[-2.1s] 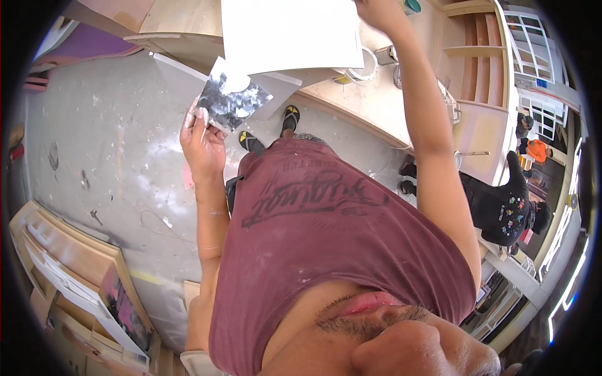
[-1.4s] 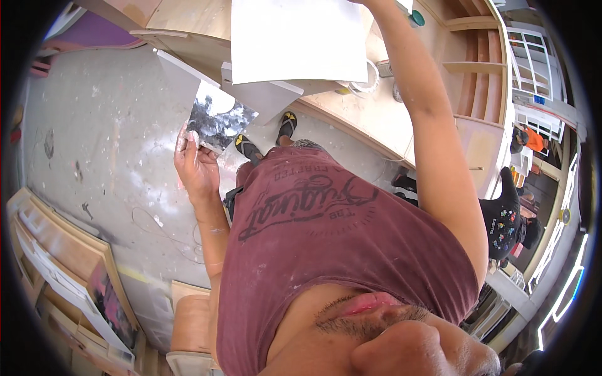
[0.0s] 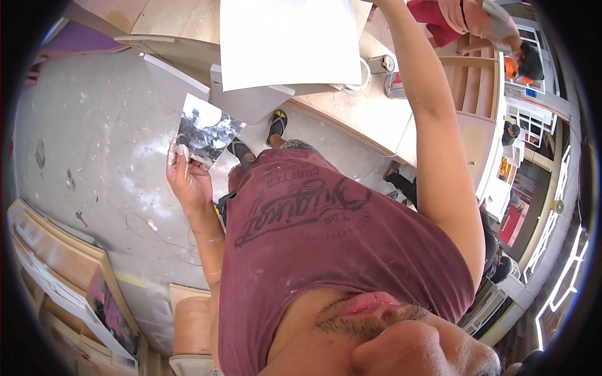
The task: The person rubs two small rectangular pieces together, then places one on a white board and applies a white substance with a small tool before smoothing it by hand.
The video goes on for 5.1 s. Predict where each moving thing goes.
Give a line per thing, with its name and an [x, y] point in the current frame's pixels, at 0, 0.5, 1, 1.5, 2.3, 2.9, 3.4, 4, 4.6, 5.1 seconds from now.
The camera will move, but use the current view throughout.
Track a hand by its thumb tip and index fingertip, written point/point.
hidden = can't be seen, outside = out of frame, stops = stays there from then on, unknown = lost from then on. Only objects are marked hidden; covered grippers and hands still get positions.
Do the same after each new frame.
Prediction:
gray rectangular metal scraper plate: hidden [330, 31] hidden hidden [320, 77] hidden hidden [353, 75] hidden hidden
left hand: [179, 148]/[181, 132] [178, 145]/[181, 127] [176, 136]/[179, 119] [172, 153]/[174, 138] [175, 143]/[180, 126] [174, 146]/[176, 129] [172, 147]/[175, 130] [175, 141]/[178, 122] [171, 154]/[173, 137] [175, 149]/[177, 132]
right hand: outside [352, 37]/[329, 25] [356, 46]/[338, 30] outside [344, 86]/[319, 71] outside outside [374, 84]/[353, 71] outside [346, 4]/outside

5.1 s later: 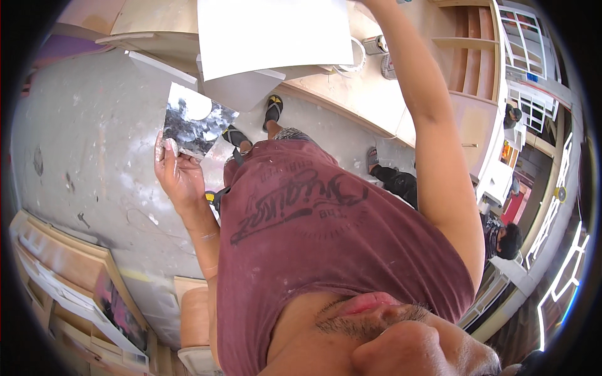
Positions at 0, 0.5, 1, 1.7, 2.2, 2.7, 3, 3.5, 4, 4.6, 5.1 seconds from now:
putty-smeared metal scraper plate with white blob: [197, 120] [197, 113] [193, 124] [195, 119] [198, 111] [191, 121] [195, 116] [195, 113] [217, 105] [228, 82] [215, 109]
gray rectangular metal scraper plate: hidden [354, 59] [320, 29] [282, 3] hidden hidden hidden [307, 79] [267, 107] [287, 76] outside
left hand: [166, 143]/[168, 125] [165, 135]/[166, 115] [165, 147]/[165, 130] [165, 141]/[167, 124] [164, 131]/[167, 114] [164, 144]/[165, 128] [166, 140]/[168, 123] [164, 134]/[167, 117] [187, 121]/[188, 105] [203, 107]/[205, 85] [191, 134]/[190, 117]
right hand: outside [376, 72]/[353, 56] outside [308, 5]/outside outside outside outside [339, 86]/[312, 75] [251, 110]/[247, 85] [289, 70]/[284, 52] outside

